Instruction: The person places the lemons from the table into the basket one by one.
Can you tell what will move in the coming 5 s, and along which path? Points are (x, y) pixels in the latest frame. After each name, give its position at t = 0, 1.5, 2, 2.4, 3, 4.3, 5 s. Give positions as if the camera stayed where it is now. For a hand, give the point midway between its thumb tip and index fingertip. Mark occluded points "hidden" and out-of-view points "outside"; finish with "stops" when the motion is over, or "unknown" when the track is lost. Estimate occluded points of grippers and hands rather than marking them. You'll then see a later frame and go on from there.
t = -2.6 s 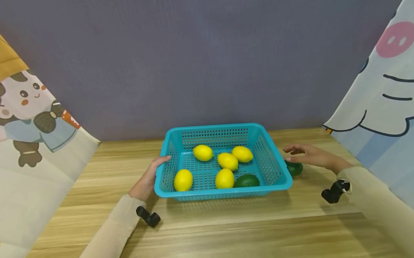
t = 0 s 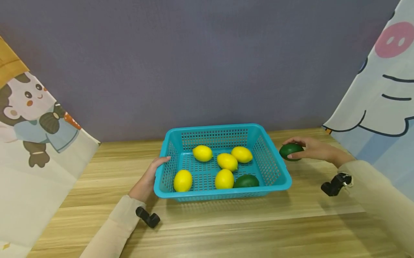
dark green lemon: (291, 152) (259, 138) (238, 141) (224, 145) (210, 153) (203, 173) (206, 172)
right hand: (289, 152) (256, 138) (235, 142) (221, 147) (207, 156) (202, 178) (204, 176)

